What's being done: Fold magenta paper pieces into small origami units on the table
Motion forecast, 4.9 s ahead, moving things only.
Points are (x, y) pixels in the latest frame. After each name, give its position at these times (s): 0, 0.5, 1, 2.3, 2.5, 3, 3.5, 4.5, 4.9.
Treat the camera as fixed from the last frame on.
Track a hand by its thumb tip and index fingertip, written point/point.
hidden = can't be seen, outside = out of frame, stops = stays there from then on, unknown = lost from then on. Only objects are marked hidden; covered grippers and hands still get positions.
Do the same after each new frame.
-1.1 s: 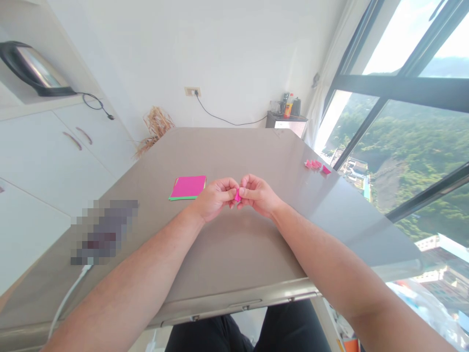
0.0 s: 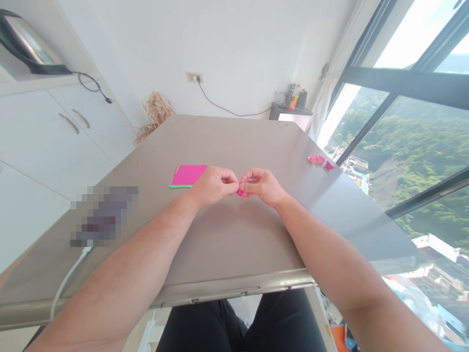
small folded magenta origami piece: (240, 192) (244, 182) (244, 182) (242, 178) (243, 182) (239, 180) (241, 176) stops
left hand: (238, 187)/(237, 192) (240, 178)/(239, 183) (244, 177)/(241, 184) (244, 182)/(240, 188) (242, 181)/(240, 189) (238, 180)/(237, 184) (241, 176)/(239, 176) (237, 174)/(236, 176) (234, 172)/(234, 170)
right hand: (238, 186)/(244, 184) (241, 178)/(246, 178) (242, 175)/(247, 175) (240, 178)/(243, 178) (241, 181)/(245, 179) (238, 185)/(235, 180) (240, 177)/(243, 178) (247, 177)/(248, 176) (248, 176)/(252, 173)

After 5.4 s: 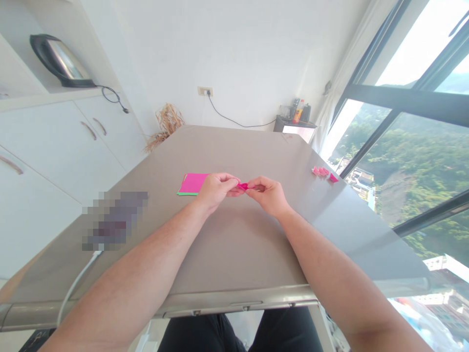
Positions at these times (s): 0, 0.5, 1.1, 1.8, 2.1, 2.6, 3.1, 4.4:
left hand: (240, 182)/(241, 183) (250, 189)/(245, 184) (247, 187)/(247, 184) (247, 186)/(244, 187) (248, 186)/(244, 186) (243, 185)/(244, 187) (242, 188)/(243, 192) (240, 180)/(243, 177)
right hand: (248, 190)/(248, 189) (249, 188)/(252, 189) (250, 188)/(249, 179) (249, 188)/(250, 179) (249, 188)/(251, 181) (247, 188)/(245, 187) (247, 188)/(247, 195) (247, 190)/(241, 187)

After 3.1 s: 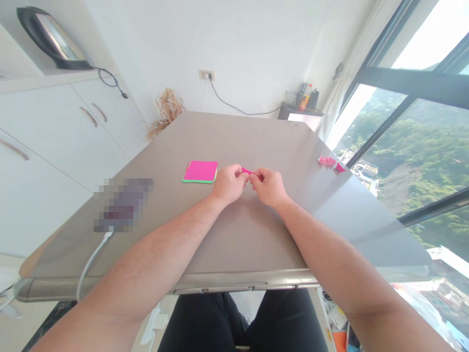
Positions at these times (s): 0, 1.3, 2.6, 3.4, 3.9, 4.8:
small folded magenta origami piece: (247, 171) (249, 174) (252, 177) (245, 174) (243, 173) (253, 179)
left hand: (247, 175)/(247, 180) (245, 167)/(248, 165) (252, 171)/(253, 174) (242, 167)/(244, 170) (240, 167)/(243, 171) (254, 174)/(254, 175)
right hand: (252, 176)/(252, 183) (251, 177)/(246, 174) (253, 176)/(254, 182) (250, 179)/(244, 176) (250, 178)/(245, 182) (254, 178)/(252, 185)

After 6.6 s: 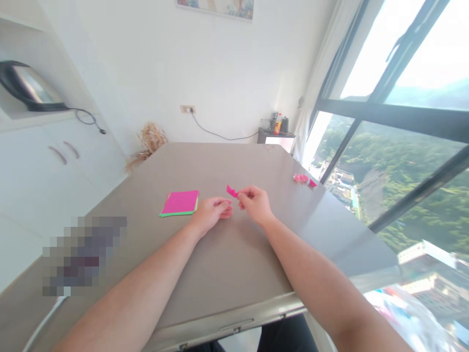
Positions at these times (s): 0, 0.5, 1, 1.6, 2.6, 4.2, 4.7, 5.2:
small folded magenta origami piece: (233, 193) (281, 172) (310, 186) stops
left hand: (230, 202)/(232, 202) (234, 210)/(235, 208) (236, 210)/(236, 209) (236, 210)/(235, 209) (236, 210)/(236, 209) (221, 198)/(222, 199) (172, 192)/(175, 193) (178, 198)/(180, 199)
right hand: (240, 195)/(240, 197) (287, 178)/(282, 180) (315, 188)/(311, 191) (316, 188)/(311, 190) (315, 188)/(311, 189) (247, 217)/(242, 219) (200, 209)/(198, 210) (194, 213)/(195, 208)

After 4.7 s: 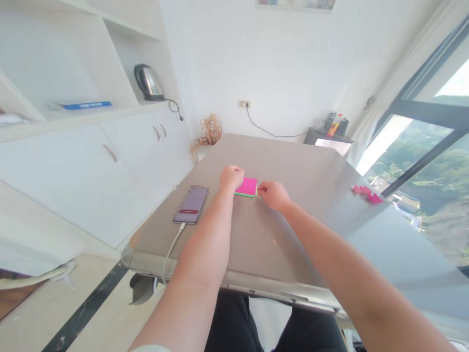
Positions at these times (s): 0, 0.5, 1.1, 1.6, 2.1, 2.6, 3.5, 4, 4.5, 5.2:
magenta square paper sheet: (247, 186) (249, 187) (247, 189) (248, 188) (249, 187) (248, 188) (292, 197) (296, 185) (301, 184) (301, 187)
left hand: (241, 173)/(242, 174) (243, 179)/(242, 181) (242, 178)/(242, 180) (245, 188)/(242, 180) (250, 195)/(244, 184) (248, 188)/(241, 171) (289, 190)/(286, 190) (285, 187)/(283, 179) (292, 184)/(287, 186) (291, 184)/(284, 180)
right hand: (260, 193)/(258, 193) (253, 195)/(252, 190) (252, 197)/(251, 191) (252, 192)/(252, 184) (250, 194)/(253, 186) (256, 185)/(253, 179) (308, 193)/(304, 186) (303, 195)/(300, 192) (310, 190)/(306, 192) (308, 190)/(311, 197)

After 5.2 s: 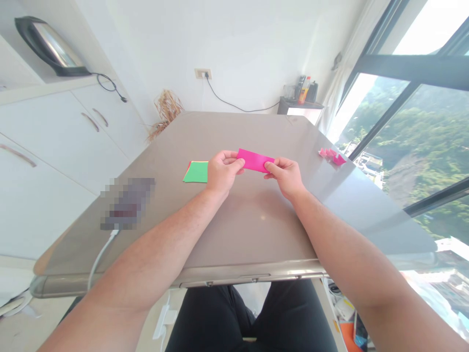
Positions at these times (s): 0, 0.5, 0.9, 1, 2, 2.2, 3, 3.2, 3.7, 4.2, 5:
magenta square paper sheet: (256, 161) (256, 161) (256, 162) (256, 162) (263, 182) (265, 189) (253, 192) (251, 190) (250, 187) (251, 183) (260, 174)
left hand: (245, 160)/(238, 157) (246, 161)/(240, 157) (246, 160)/(240, 158) (246, 160)/(240, 158) (254, 175)/(252, 163) (257, 181)/(257, 170) (254, 177)/(251, 178) (254, 174)/(251, 177) (252, 167)/(249, 171) (252, 169)/(250, 174) (257, 173)/(254, 180)
right hand: (265, 164)/(270, 171) (265, 164)/(269, 171) (265, 164)/(270, 172) (265, 164)/(270, 171) (265, 165)/(263, 169) (258, 175)/(262, 179) (258, 176)/(261, 180) (257, 175)/(261, 180) (257, 173)/(262, 178) (259, 173)/(263, 177) (268, 165)/(273, 170)

